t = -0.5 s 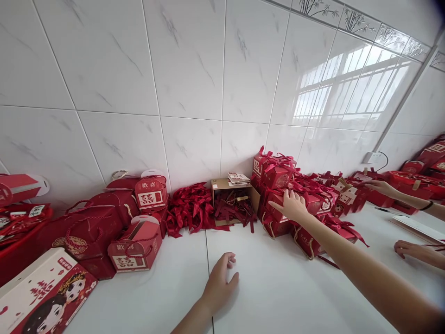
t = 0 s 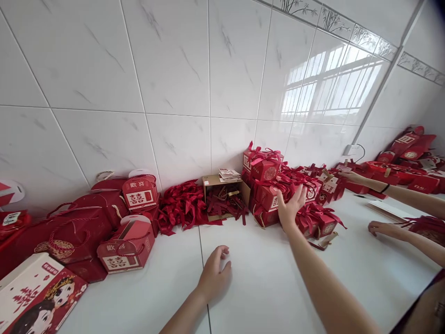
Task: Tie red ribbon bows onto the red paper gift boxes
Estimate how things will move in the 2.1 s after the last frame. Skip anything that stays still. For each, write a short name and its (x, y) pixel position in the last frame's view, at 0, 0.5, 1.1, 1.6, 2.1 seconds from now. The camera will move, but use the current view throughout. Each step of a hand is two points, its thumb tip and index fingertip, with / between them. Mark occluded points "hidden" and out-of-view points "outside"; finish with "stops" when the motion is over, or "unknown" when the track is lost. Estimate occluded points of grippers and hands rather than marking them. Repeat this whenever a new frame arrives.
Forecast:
red gift box with ribbon bow: (307, 224) (307, 224) (301, 221) (341, 194) (288, 165)
right hand: (276, 194)/(295, 188) (267, 211)/(271, 212) (295, 225)/(307, 218) (324, 194)/(350, 197) (288, 165)/(290, 158)

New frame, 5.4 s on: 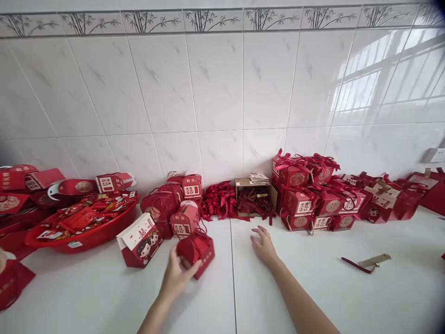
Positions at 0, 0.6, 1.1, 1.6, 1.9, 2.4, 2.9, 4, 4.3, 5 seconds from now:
red gift box with red cord handles: hidden (225, 263) (226, 266) (223, 270) (226, 269) (224, 267) (223, 263) (225, 253) (225, 250) (219, 268)
red satin ribbon: hidden hidden hidden (248, 210) (282, 211) (265, 246) (260, 269) (256, 234) (256, 227) (246, 301)
right hand: (252, 237)/(251, 231) (242, 250)/(236, 244) (252, 223)/(252, 217) (251, 209)/(252, 217) (308, 195)/(300, 201) (256, 228)/(246, 225) (243, 244)/(241, 250) unknown

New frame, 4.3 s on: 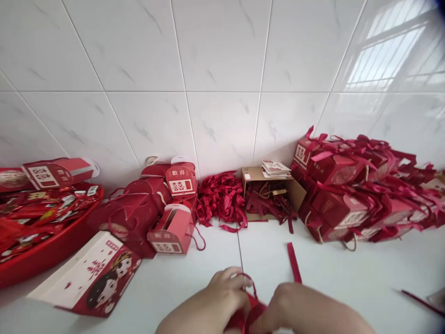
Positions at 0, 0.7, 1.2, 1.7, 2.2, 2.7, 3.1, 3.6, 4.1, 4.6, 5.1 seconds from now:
red gift box with red cord handles: (245, 318) outside outside outside outside (252, 298) (255, 305) (260, 315) (260, 312) (258, 308) (258, 308)
red satin ribbon: (295, 266) outside outside outside outside (289, 310) (288, 304) (292, 312) (291, 308) (282, 291) (282, 294)
left hand: (245, 325)/(256, 327) (253, 316)/(256, 317) (241, 276)/(247, 279) (207, 289)/(209, 276) (249, 307)/(232, 295) (233, 266)/(233, 256) (238, 268)/(237, 256) (237, 275)/(241, 263) (237, 272)/(235, 268) (204, 273)/(205, 272) (238, 262)/(235, 261)
right hand: outside outside/(259, 333) (244, 313)/(248, 277) (260, 305)/(243, 247) (306, 288)/(298, 291) (261, 258)/(264, 263) (240, 258)/(245, 270) (244, 273)/(233, 273) (244, 277)/(235, 276) (278, 269)/(268, 262) (280, 294)/(278, 275)

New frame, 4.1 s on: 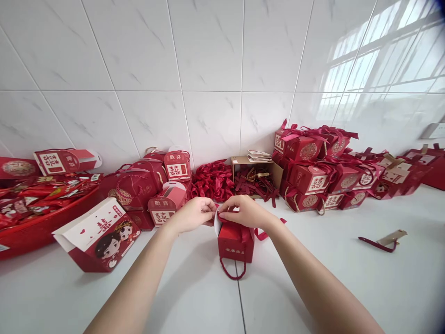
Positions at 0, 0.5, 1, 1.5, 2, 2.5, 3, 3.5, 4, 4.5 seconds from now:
red satin ribbon: (259, 234) (254, 227) (254, 228) (248, 218) (245, 213) (246, 214) (246, 221) (253, 226) (251, 217) (248, 206)
left hand: (219, 214)/(218, 215) (193, 226)/(194, 225) (220, 207)/(218, 211) (227, 217)/(220, 216) (226, 214)/(220, 221) (224, 212)/(214, 222) (220, 222)/(209, 231) (218, 224)/(208, 224) (211, 254)/(216, 243) (210, 192)/(210, 196)
right hand: (224, 216)/(217, 217) (249, 205)/(243, 204) (252, 228)/(253, 220) (253, 225)/(243, 207) (251, 212)/(253, 215) (245, 211)/(261, 220) (254, 220)/(264, 227) (258, 220)/(258, 221) (259, 240)/(250, 217) (267, 188)/(263, 177)

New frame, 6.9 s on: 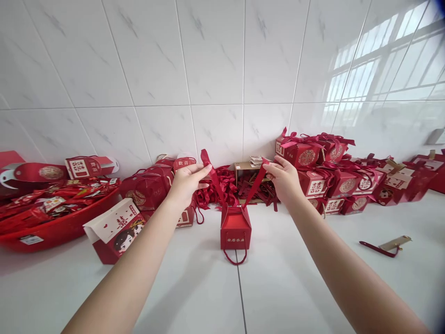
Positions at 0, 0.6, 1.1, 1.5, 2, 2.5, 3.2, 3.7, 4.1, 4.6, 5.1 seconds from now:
red gift box with red cord handles: (235, 230) (235, 230) (235, 230) (235, 230) (235, 230) (235, 230) (235, 230) (234, 239) (234, 237) (235, 237) (239, 240)
red satin ribbon: (245, 201) (244, 202) (243, 207) (241, 206) (230, 178) (225, 189) (233, 221) (232, 220) (229, 218) (236, 223) (244, 214)
left hand: (213, 167)/(212, 168) (214, 163)/(213, 163) (214, 159)/(212, 158) (214, 156)/(215, 158) (233, 172)/(224, 162) (219, 180)/(221, 175) (172, 227)/(184, 228) (219, 225)/(223, 219) (224, 224)/(217, 220) (225, 224)/(211, 234) (240, 227)/(235, 216)
right hand: (264, 165)/(271, 155) (257, 161)/(259, 146) (258, 150)/(257, 154) (255, 152)/(257, 155) (231, 173)/(226, 177) (236, 183)/(225, 186) (300, 212)/(298, 219) (239, 229)/(236, 219) (238, 224)/(239, 227) (249, 220)/(261, 225) (251, 211)/(251, 215)

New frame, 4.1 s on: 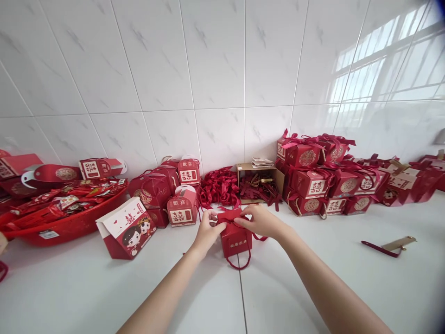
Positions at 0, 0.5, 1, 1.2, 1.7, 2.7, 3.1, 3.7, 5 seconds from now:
red gift box with red cord handles: (235, 234) (234, 232) (238, 232) (234, 229) (231, 223) (229, 226) (225, 224) (228, 226) (232, 225)
red satin ribbon: (230, 216) (237, 221) (244, 211) (244, 208) (238, 212) (229, 211) (234, 207) (237, 211) (237, 210)
left hand: (225, 222)/(218, 218) (226, 221)/(213, 231) (240, 224)/(235, 214) (242, 214)/(243, 208) (236, 214)/(226, 212) (235, 203)/(236, 211) unknown
right hand: (239, 221)/(240, 224) (249, 218)/(261, 222) (251, 208)/(251, 213) (253, 207)/(248, 208) (238, 213)/(237, 219) (237, 221)/(235, 225) (233, 213)/(246, 224) (239, 211)/(237, 213) (240, 208)/(238, 215)

